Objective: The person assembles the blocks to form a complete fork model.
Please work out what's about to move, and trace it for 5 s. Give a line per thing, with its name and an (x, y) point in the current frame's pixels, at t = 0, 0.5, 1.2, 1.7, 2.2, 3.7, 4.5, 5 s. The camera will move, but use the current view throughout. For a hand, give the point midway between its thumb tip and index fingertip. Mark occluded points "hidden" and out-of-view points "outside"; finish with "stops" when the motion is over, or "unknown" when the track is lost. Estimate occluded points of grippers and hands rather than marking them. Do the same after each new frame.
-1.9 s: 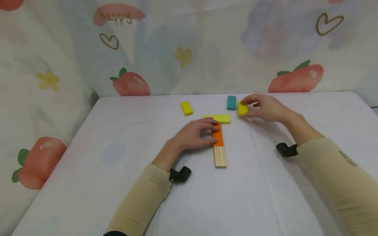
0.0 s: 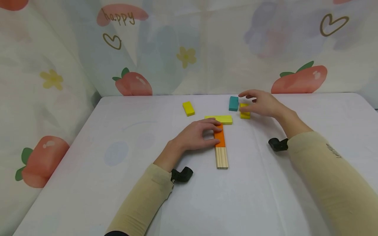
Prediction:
teal block: (233, 104) (233, 104) (233, 104) (230, 102) (224, 102) (218, 105) stops
right hand: (245, 104) (240, 103) (239, 104) (236, 103) (230, 103) (230, 103) (244, 107) (250, 111)

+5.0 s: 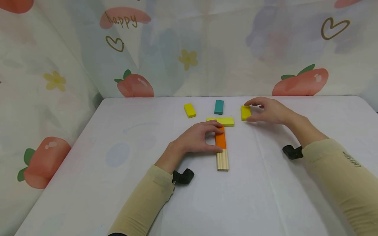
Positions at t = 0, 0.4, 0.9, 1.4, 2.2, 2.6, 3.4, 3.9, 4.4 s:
small yellow block: (246, 113) (246, 113) (246, 113) (245, 112) (237, 111) (233, 111) stops

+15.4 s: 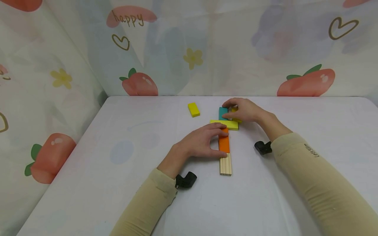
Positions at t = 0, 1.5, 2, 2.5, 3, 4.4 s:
right hand: (229, 112) (236, 110) (238, 114) (234, 120) (232, 123) (231, 125)

